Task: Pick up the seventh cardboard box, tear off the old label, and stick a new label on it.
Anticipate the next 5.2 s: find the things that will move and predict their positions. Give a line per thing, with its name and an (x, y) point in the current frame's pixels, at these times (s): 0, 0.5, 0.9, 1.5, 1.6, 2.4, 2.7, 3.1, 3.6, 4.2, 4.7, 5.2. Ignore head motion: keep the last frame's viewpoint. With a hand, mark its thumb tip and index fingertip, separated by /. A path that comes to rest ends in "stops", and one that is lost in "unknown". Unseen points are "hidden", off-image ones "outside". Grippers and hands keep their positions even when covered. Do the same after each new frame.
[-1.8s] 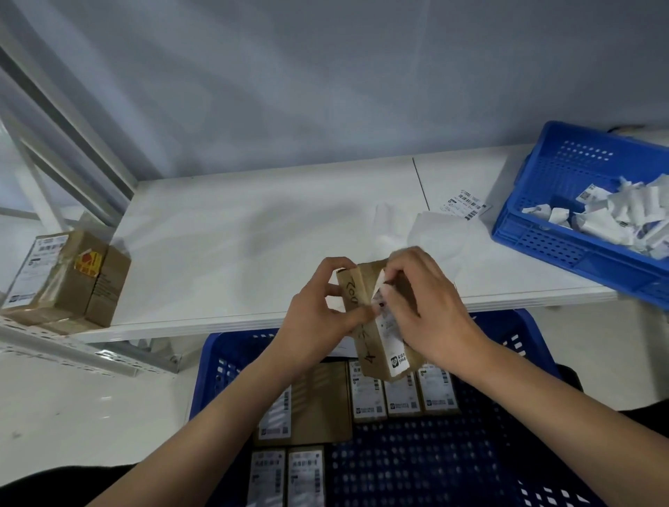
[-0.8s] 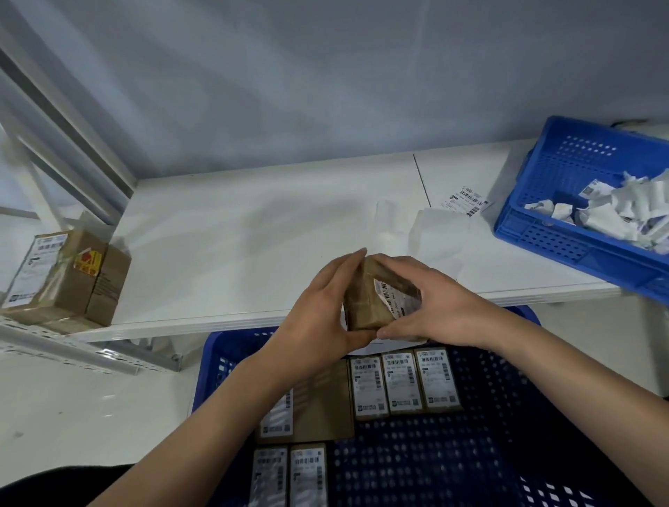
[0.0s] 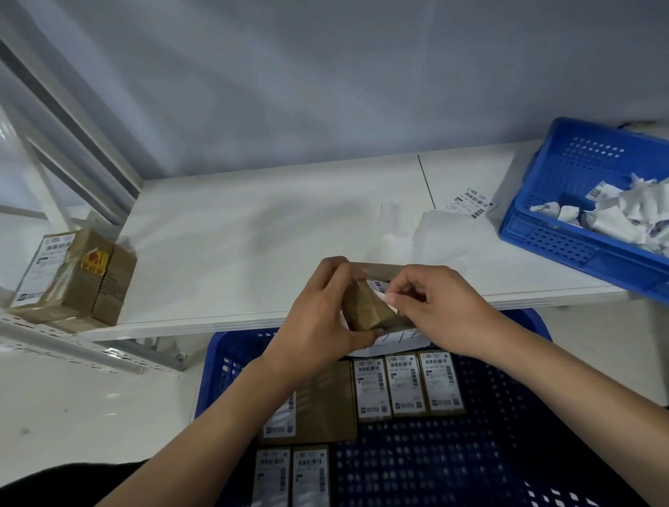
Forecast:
small brown cardboard box: (374, 299) (379, 294) (379, 298) (373, 302) (372, 303) (356, 293) (343, 284) (366, 294) (368, 278) (369, 310) (369, 313) (366, 307)
old narrow white label: (384, 293) (392, 291) (393, 297) (390, 300) (390, 301) (383, 289) (367, 285) (391, 305) (383, 289) (369, 329) (372, 332) (370, 326)
left hand: (380, 336)/(368, 275) (382, 331)/(370, 272) (380, 335)/(369, 274) (372, 340)/(359, 280) (371, 340)/(357, 280) (349, 333)/(346, 272) (332, 323)/(338, 269) (343, 326)/(354, 280) (357, 271)/(328, 247) (363, 282)/(349, 255) (361, 284)/(347, 259) (354, 272)/(340, 257)
right hand: (384, 295)/(384, 301) (396, 285)/(395, 291) (399, 288)/(396, 295) (402, 295)/(396, 301) (403, 295)/(397, 303) (396, 286)/(390, 288) (405, 285)/(398, 286) (388, 350)/(382, 257) (366, 321)/(398, 269) (380, 304)/(370, 292) (380, 302)/(375, 302) (379, 301)/(375, 305)

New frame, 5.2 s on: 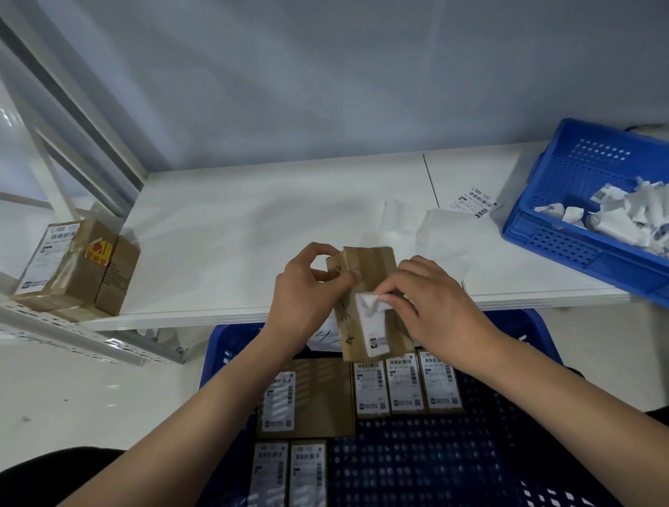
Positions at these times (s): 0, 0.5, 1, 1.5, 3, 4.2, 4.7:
small brown cardboard box: (369, 302) (342, 285) (323, 261) (305, 253) (352, 264) (345, 265) (312, 251)
old narrow white label: (372, 321) (359, 307) (366, 279) (353, 270) (365, 311) (367, 315) (390, 272)
left hand: (357, 267)/(344, 252) (318, 254)/(306, 246) (294, 239)/(280, 232) (282, 229)/(265, 224) (351, 266)/(325, 236) (341, 262)/(313, 240) (301, 247)/(281, 236)
right hand: (382, 296)/(377, 300) (381, 295)/(377, 297) (396, 281)/(388, 269) (393, 284)/(382, 259) (399, 295)/(370, 286) (374, 307)/(363, 302) (405, 272)/(396, 264)

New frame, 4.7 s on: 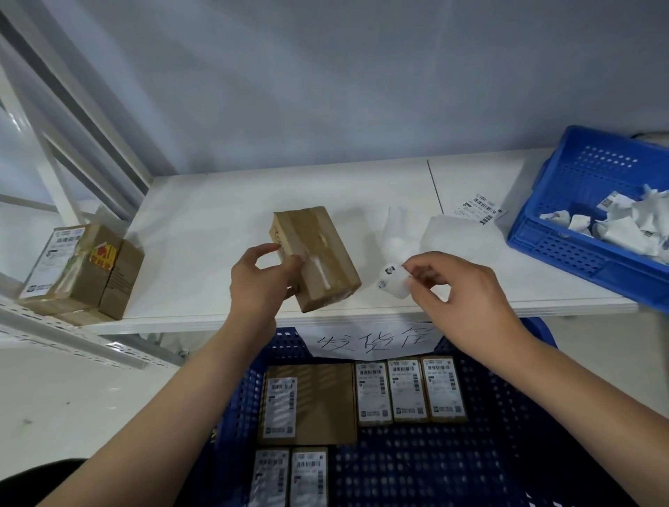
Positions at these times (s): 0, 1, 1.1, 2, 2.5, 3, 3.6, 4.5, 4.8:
small brown cardboard box: (316, 257) (466, 259) (498, 256) (571, 238) (538, 226) (424, 255) (374, 260) (360, 278) (360, 277)
old narrow white label: (394, 280) (569, 235) (595, 235) (652, 196) hidden hidden hidden hidden hidden
left hand: (304, 254)/(284, 243) (441, 253)/(415, 227) (466, 251)/(438, 224) (537, 231)/(513, 211) (500, 223)/(477, 201) (401, 256)/(389, 237) (352, 263)/(351, 244) (341, 281)/(334, 269) (337, 282)/(335, 268)
right hand: (409, 280)/(400, 272) (589, 236)/(586, 229) (611, 235)/(608, 230) outside/(666, 199) (638, 178)/(636, 181) (427, 210)/(430, 206) (386, 239)/(384, 239) (371, 255)/(373, 258) (372, 255)/(373, 259)

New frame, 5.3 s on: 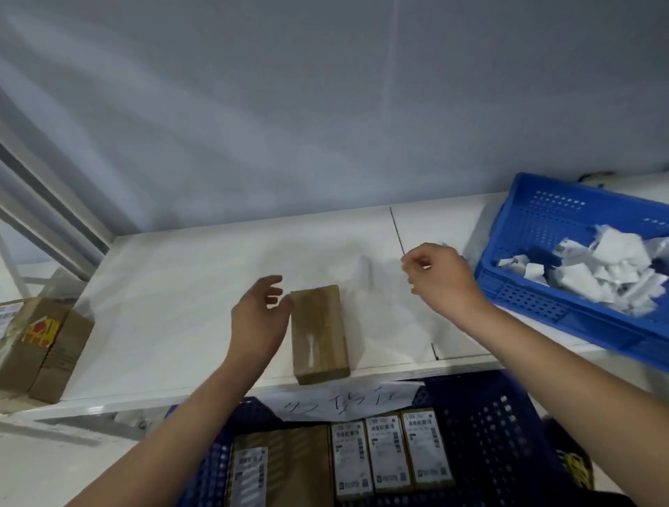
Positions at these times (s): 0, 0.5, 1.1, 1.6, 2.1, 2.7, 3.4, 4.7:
new white shipping label: (443, 257) (443, 257) (435, 260) (426, 236) (437, 212) (421, 220) (435, 244) (477, 222)
translucent label backing paper: (402, 308) (423, 304) (405, 313) (421, 299) (427, 276) (427, 297) (424, 290) (414, 299)
left hand: (290, 296)/(284, 280) (403, 258)/(395, 269) (409, 289)/(417, 276) (417, 267)/(420, 252) (425, 226)/(424, 219) (429, 250)/(426, 242) (415, 271)/(414, 265) (402, 279)/(405, 279)
right hand: (403, 265)/(394, 266) (448, 294)/(443, 296) (447, 286)/(444, 287) (445, 243)/(451, 237) (454, 218)/(470, 199) (435, 239)/(439, 238) (473, 225)/(463, 230) (528, 204)/(518, 210)

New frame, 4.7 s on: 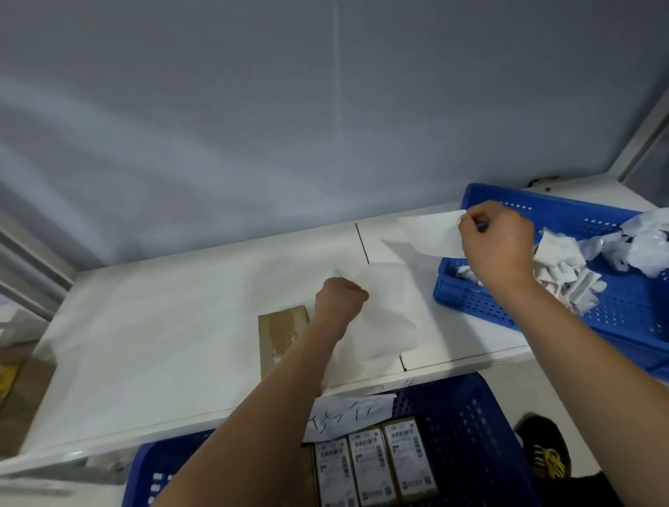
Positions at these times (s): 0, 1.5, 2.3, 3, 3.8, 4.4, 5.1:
new white shipping label: (434, 233) (268, 324) (291, 335) (300, 328) (292, 339) (283, 342) (285, 347)
left hand: (365, 294)/(367, 294) (253, 367)/(255, 359) (277, 375)/(279, 368) (264, 351)/(270, 358) (273, 364)/(270, 365) (263, 365)/(260, 367) (267, 369)/(261, 369)
right hand: (470, 217)/(462, 222) (310, 323)/(303, 330) (316, 316)/(312, 318) (324, 309)/(319, 315) (312, 323)/(307, 322) (302, 325)/(303, 321) (303, 329)/(305, 325)

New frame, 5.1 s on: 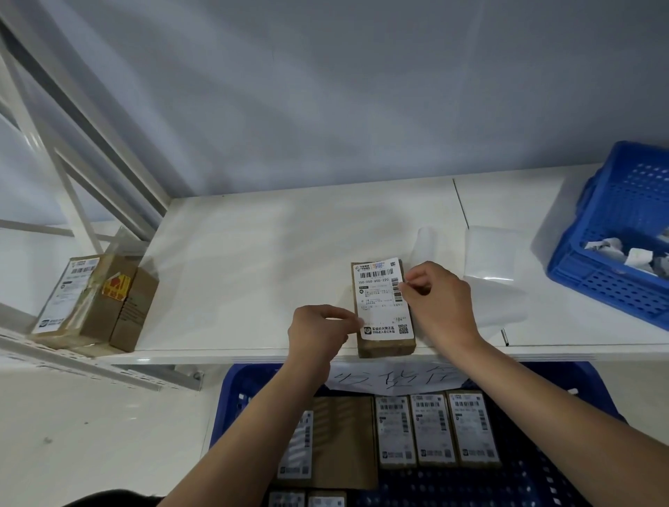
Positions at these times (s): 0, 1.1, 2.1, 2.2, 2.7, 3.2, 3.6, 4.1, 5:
small brown cardboard box: (383, 308) (383, 308) (383, 308) (383, 308) (383, 308) (384, 309) (382, 288) (406, 300) (437, 340)
new white shipping label: (382, 300) (382, 301) (381, 301) (381, 301) (382, 303) (384, 304) (381, 281) (407, 296) (440, 343)
left hand: (362, 318)/(355, 317) (364, 318)/(355, 320) (363, 316)/(357, 319) (364, 316)/(358, 320) (362, 316)/(354, 318) (361, 322)/(359, 300) (369, 297)/(361, 279) (401, 324)/(375, 296) (433, 385)/(404, 320)
right hand: (402, 285)/(403, 280) (400, 284)/(400, 280) (397, 285)/(401, 284) (397, 285)/(402, 284) (401, 284)/(410, 288) (384, 321)/(399, 309) (385, 287)/(394, 281) (400, 342)/(423, 288) (451, 282)/(437, 298)

